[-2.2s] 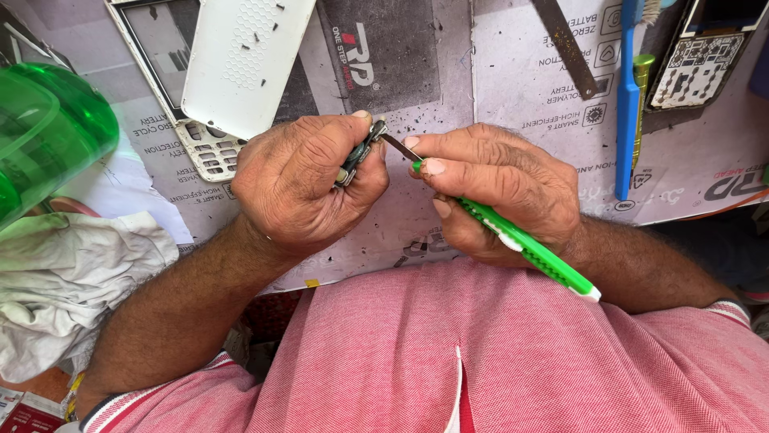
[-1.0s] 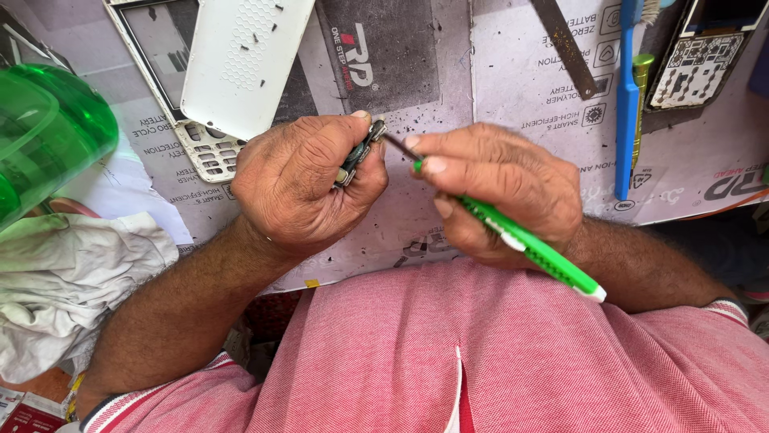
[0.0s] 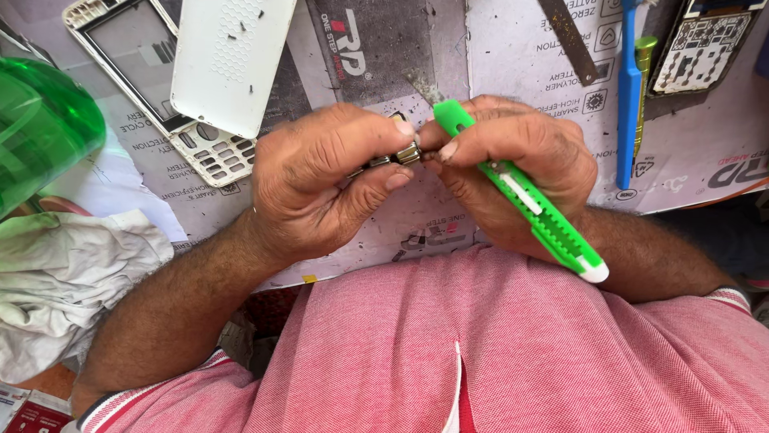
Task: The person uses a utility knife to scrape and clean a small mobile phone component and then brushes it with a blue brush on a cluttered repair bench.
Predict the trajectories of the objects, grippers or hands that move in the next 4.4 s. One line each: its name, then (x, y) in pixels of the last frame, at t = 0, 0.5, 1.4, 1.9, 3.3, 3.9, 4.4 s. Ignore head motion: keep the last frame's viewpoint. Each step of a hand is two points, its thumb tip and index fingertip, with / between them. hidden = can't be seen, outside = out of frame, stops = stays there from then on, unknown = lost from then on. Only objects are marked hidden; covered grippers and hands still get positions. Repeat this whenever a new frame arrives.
small mobile phone component: (382, 154) (378, 135) (342, 120) stops
green utility knife: (512, 183) (506, 182) (466, 235) (463, 228) (491, 214) (483, 211) (478, 211)
left hand: (407, 182)/(400, 138) (405, 167)/(390, 133) (370, 132)/(346, 111) (372, 133)/(353, 109) (372, 121)/(356, 106) stops
right hand: (434, 165)/(460, 154) (427, 160)/(458, 147) (425, 213)/(417, 188) (423, 198)/(409, 183) (446, 182)/(442, 155) (440, 180)/(432, 153) (435, 177)/(431, 153)

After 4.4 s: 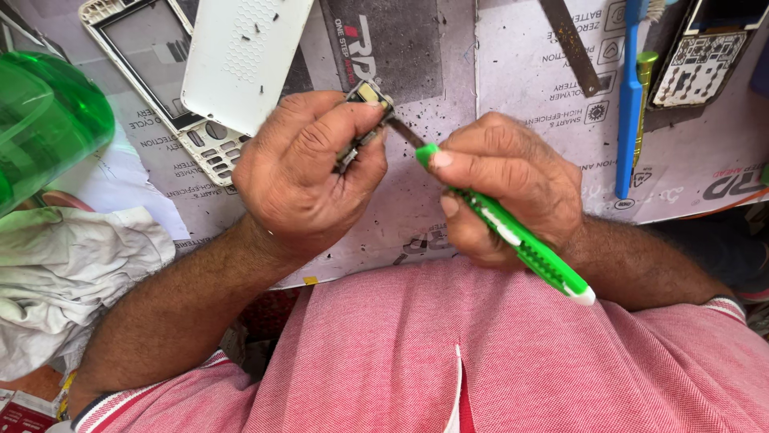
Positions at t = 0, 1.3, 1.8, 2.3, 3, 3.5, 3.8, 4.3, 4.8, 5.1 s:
small mobile phone component: (362, 121) (393, 137) (394, 145) (360, 129) (354, 123) stops
green utility knife: (493, 214) (518, 168) (516, 170) (504, 201) (466, 223) (467, 220) (468, 219) (477, 216) (472, 220) (479, 214)
left hand: (386, 123)/(370, 104) (418, 172)/(411, 131) (416, 168)/(411, 130) (385, 130)/(372, 103) (380, 122)/(362, 95) (379, 123)/(361, 97) (383, 120)/(366, 94) (380, 124)/(362, 99) stops
right hand: (448, 180)/(448, 156) (435, 164)/(475, 139) (433, 161)/(469, 140) (445, 190)/(451, 147) (434, 194)/(420, 175) (434, 186)/(421, 166) (438, 189)/(425, 168) (437, 177)/(423, 154) (434, 184)/(421, 163) (446, 181)/(429, 159)

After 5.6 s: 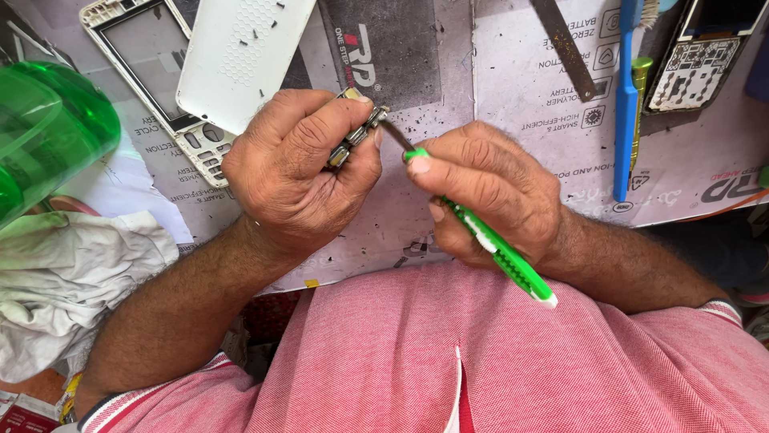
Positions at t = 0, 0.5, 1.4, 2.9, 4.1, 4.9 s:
small mobile phone component: (354, 127) (357, 129) (391, 145) (384, 139) (353, 125) (352, 126)
green utility knife: (470, 219) (469, 224) (511, 179) (512, 169) (479, 230) (487, 231)
left hand: (381, 124)/(367, 99) (378, 133)/(363, 106) (415, 178)/(414, 134) (415, 175)/(410, 142) (388, 142)/(376, 115) (385, 140)/(373, 116)
right hand: (440, 187)/(424, 167) (424, 199)/(414, 167) (436, 160)/(468, 140) (445, 169)/(475, 136) (429, 185)/(421, 175) (430, 185)/(422, 176)

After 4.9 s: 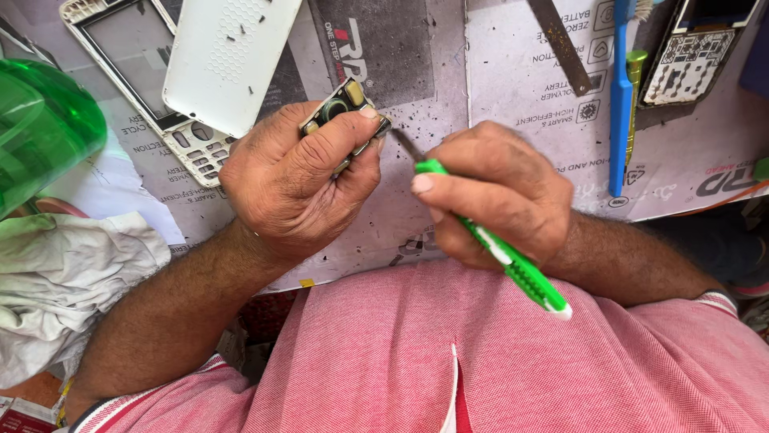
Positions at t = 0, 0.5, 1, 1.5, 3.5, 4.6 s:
small mobile phone component: (345, 124) (343, 126) (338, 115) (328, 92) hidden (347, 112)
green utility knife: (483, 231) (483, 224) (495, 213) (505, 192) (537, 270) (582, 282)
left hand: (380, 139)/(366, 115) (381, 140)/(367, 114) (377, 118)/(368, 101) (347, 93)/(340, 90) (229, 107)/(218, 143) (350, 132)/(372, 109)
right hand: (425, 184)/(416, 175) (426, 181)/(418, 172) (454, 155)/(468, 143) (486, 124)/(481, 132) (548, 209)/(529, 209) (567, 227)/(576, 234)

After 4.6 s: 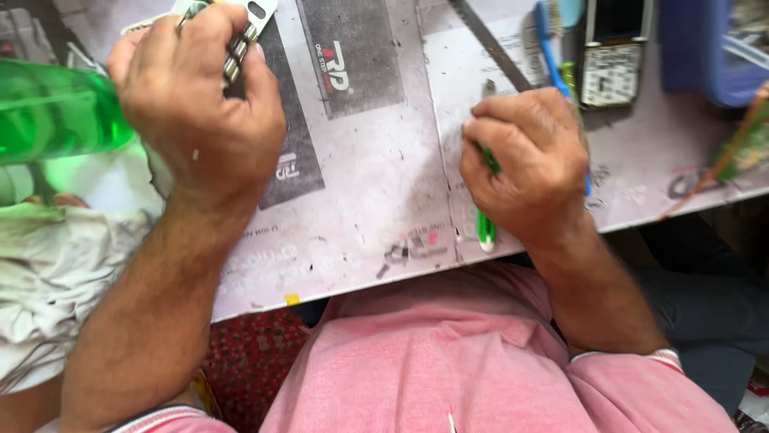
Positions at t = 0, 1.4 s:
small mobile phone component: (226, 46) (273, 68)
green utility knife: (487, 168) (402, 78)
blue brush: (556, 77) (503, 8)
left hand: (241, 72)/(240, 34) (306, 89)/(289, 65)
right hand: (472, 133)/(472, 128) (505, 36)/(491, 9)

